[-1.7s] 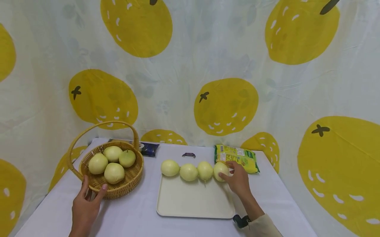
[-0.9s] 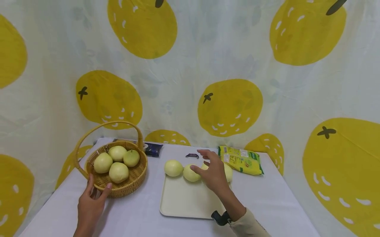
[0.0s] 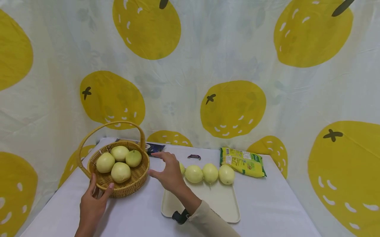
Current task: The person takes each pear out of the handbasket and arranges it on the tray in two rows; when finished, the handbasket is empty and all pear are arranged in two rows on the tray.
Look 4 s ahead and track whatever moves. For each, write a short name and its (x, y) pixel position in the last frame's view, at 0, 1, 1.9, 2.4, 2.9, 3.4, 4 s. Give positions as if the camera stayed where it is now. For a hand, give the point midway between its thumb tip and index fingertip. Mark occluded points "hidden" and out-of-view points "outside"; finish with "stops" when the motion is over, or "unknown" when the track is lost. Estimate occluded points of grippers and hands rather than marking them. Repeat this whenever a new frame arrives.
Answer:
pale yellow pear: (121, 172) (121, 172) (121, 174) (120, 170) (117, 168) (129, 169) (153, 176)
right hand: (152, 163) (119, 163) (120, 173) (120, 168) (120, 165) (132, 166) (156, 174)

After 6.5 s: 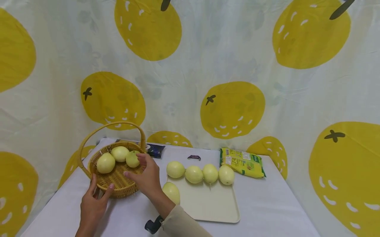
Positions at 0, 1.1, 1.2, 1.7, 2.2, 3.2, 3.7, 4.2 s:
pale yellow pear with stem: (133, 159) (132, 158) (132, 158) (128, 164) (121, 170) (120, 166) (122, 164) (131, 164)
right hand: (132, 163) (131, 156) (130, 157) (129, 159) (124, 169) (121, 166) (122, 163) (134, 163)

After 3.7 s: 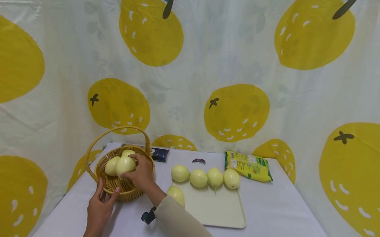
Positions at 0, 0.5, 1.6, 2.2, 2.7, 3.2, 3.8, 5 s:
pale yellow pear with stem: (126, 167) (136, 167) (179, 176) (193, 188) (192, 192) stops
right hand: (127, 166) (138, 166) (182, 176) (197, 187) (195, 192) (194, 194) (194, 184) (147, 167)

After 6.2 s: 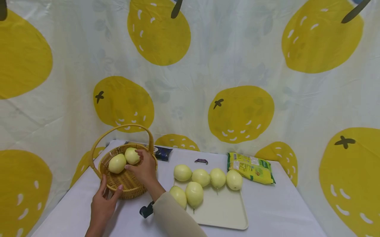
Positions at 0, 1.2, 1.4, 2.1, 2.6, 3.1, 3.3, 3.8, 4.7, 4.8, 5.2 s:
pale yellow pear: (132, 156) (131, 155) (131, 156) (133, 156) (135, 157) (135, 158) (135, 160) (135, 162) (137, 159) (140, 160) (147, 161)
right hand: (133, 159) (130, 157) (131, 157) (133, 156) (135, 155) (133, 159) (134, 160) (134, 161) (136, 157) (138, 157) (145, 157)

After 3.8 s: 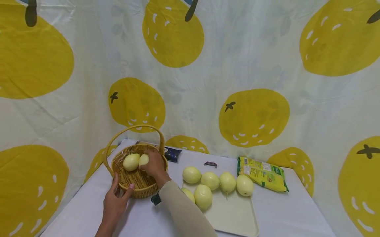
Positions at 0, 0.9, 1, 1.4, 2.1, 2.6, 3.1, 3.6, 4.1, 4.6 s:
pale yellow pear: (145, 161) (147, 159) (150, 159) (157, 161) (174, 169) (190, 175) (206, 182) (219, 191) (222, 198) (222, 200)
right hand: (144, 161) (146, 157) (148, 156) (155, 157) (175, 166) (192, 172) (209, 179) (221, 186) (224, 194) (224, 197)

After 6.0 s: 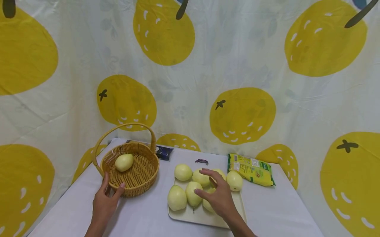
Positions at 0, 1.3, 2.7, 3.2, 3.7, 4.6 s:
right hand: (200, 182) (148, 168) (121, 162) (121, 161) (123, 165) (126, 169)

